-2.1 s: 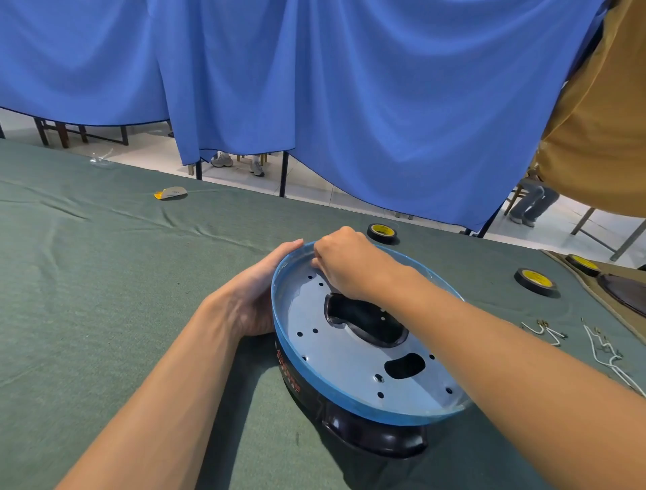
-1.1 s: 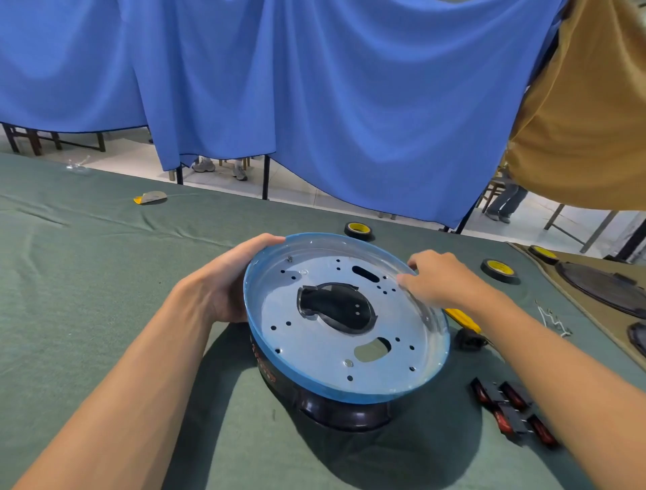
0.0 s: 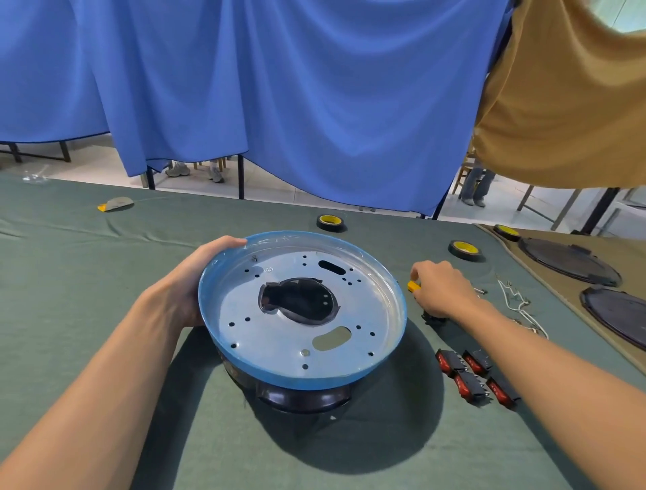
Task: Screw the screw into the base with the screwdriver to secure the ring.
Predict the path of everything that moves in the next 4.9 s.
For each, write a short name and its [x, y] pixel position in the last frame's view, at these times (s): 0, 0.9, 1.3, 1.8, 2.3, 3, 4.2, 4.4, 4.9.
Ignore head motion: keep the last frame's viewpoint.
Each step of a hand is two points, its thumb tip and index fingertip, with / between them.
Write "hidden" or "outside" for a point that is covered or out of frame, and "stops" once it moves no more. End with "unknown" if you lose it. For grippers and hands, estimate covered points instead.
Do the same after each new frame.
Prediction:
round blue base with black ring: [302, 313] [339, 327] [336, 330] [339, 330] [337, 331] [340, 342] [342, 347] stops
yellow-handled screwdriver: [414, 287] [317, 206] [289, 215] [282, 215] [286, 215] [274, 227] [274, 235] stops
small metal screw: [254, 260] [254, 260] [254, 260] [251, 261] [259, 263] [256, 275] [253, 281] stops
left hand: [249, 245]/[258, 270] [277, 252]/[285, 278] [275, 251]/[290, 280] [276, 253]/[289, 280] [274, 254]/[287, 281] [274, 248]/[282, 285] [282, 276]/[279, 276] [289, 261]/[282, 262] [289, 261]/[288, 257]
right hand: [419, 288]/[418, 281] [334, 179]/[338, 166] [301, 189]/[305, 175] [293, 189]/[291, 174] [290, 182]/[302, 189] [260, 202]/[281, 202] [264, 211]/[285, 217] [261, 208]/[282, 215] [272, 212]/[289, 212]

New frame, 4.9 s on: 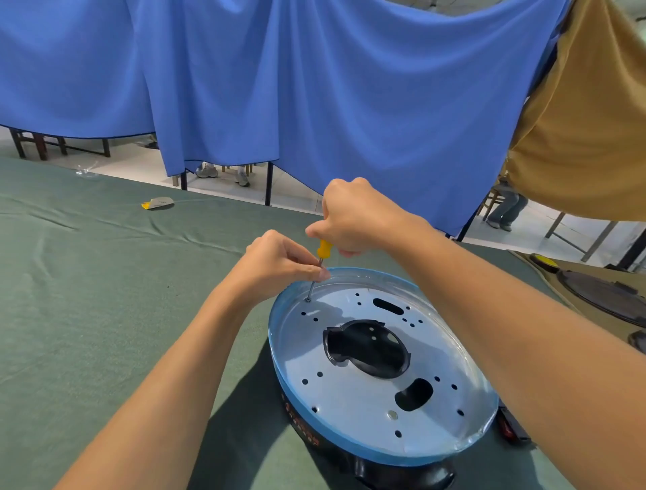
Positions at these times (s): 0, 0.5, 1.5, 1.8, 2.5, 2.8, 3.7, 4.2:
right hand: [318, 225]/[336, 228] [307, 226]/[324, 221] [306, 231]/[325, 228] [307, 233]/[323, 221] [317, 221]/[333, 219] [305, 243]/[313, 232] [319, 224]/[332, 228] [306, 219]/[326, 217]

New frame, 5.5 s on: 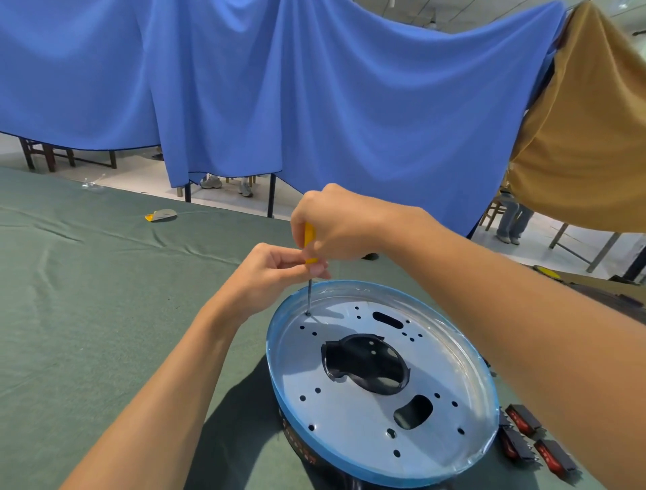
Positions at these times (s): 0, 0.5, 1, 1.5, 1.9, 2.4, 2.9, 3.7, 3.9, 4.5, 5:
yellow-handled screwdriver: [310, 257] [324, 267] [318, 263] [317, 264] [314, 262] [314, 263] [320, 265] [319, 264] [321, 264] [311, 264] [319, 267]
left hand: [322, 268]/[330, 266] [319, 292]/[321, 289] [309, 313]/[312, 312] [309, 312]/[308, 310] [310, 313]/[310, 313] [313, 313]/[311, 312] [316, 302]/[317, 299] [322, 297]/[322, 295] [328, 292]/[326, 287] [320, 290]/[325, 292] [322, 295]/[330, 294]
right hand: [307, 248]/[303, 248] [307, 240]/[335, 246] [314, 266]/[318, 265] [299, 254]/[318, 252] [292, 241]/[316, 245] [303, 242]/[326, 242] [298, 248]/[327, 246] [304, 253]/[315, 251] [309, 241]/[322, 241] [296, 250]/[304, 242] [309, 249]/[313, 244]

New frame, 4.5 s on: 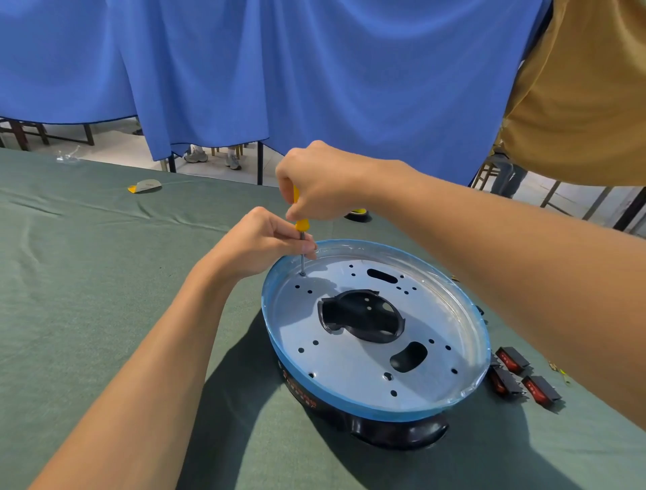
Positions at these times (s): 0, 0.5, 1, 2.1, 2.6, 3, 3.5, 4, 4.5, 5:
right hand: [286, 209]/[294, 199] [300, 208]/[303, 201] [299, 202]/[315, 197] [296, 197]/[306, 192] [291, 194]/[321, 192] [287, 199]/[315, 197] [291, 207]/[297, 202] [298, 202]/[317, 197] [292, 198]/[318, 195] [294, 210]/[299, 203]

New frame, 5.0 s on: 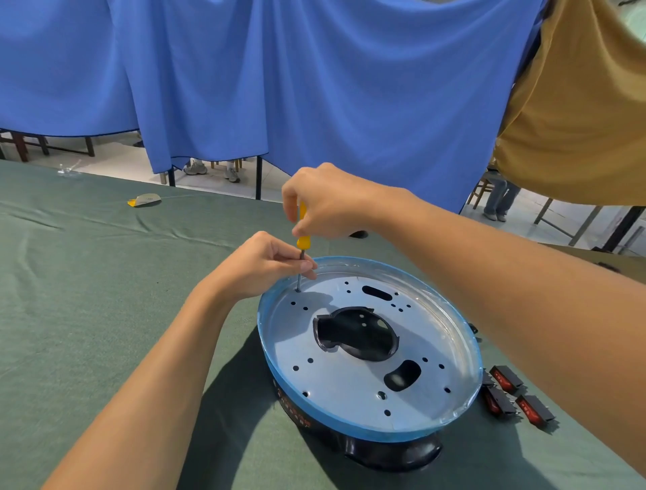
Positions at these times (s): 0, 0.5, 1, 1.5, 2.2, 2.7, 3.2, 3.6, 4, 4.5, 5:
right hand: [291, 228]/[296, 221] [289, 220]/[311, 215] [293, 220]/[301, 217] [289, 217]/[308, 212] [295, 226]/[305, 220] [287, 211]/[316, 211] [286, 239]/[304, 230] [300, 229]/[308, 237] [294, 240]/[305, 235] [295, 225]/[314, 232] [297, 237]/[303, 247]

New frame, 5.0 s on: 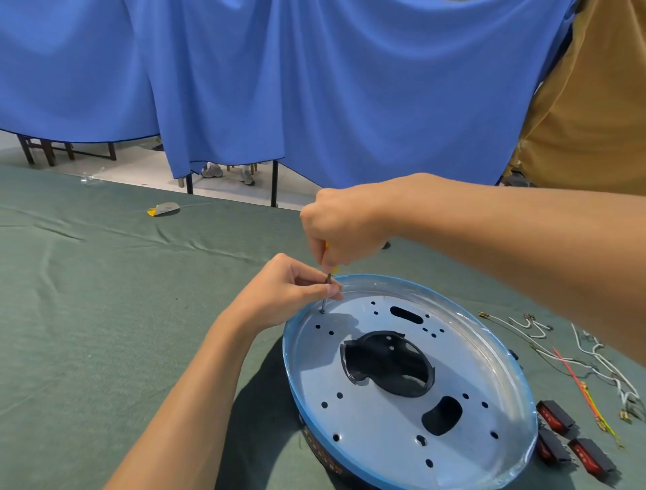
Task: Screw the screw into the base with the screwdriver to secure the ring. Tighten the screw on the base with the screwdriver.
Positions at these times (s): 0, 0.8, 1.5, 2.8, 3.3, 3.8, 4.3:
round blue base with black ring: [406, 386] [406, 386] [406, 386] [412, 378] [418, 308] [406, 259] [393, 287]
yellow-handled screwdriver: [331, 267] [331, 266] [341, 276] [529, 313] [573, 296] [492, 346] [466, 378]
left hand: [340, 288]/[346, 289] [340, 292]/[342, 291] [334, 300]/[341, 285] [323, 294]/[325, 290] [318, 211]/[323, 212] [322, 240]/[341, 180] [369, 276]/[359, 252]
right hand: [324, 256]/[330, 267] [330, 262]/[329, 272] [329, 268]/[345, 269] [504, 301]/[501, 310] [563, 294]/[551, 291] [483, 341]/[479, 336] [466, 375]/[461, 371]

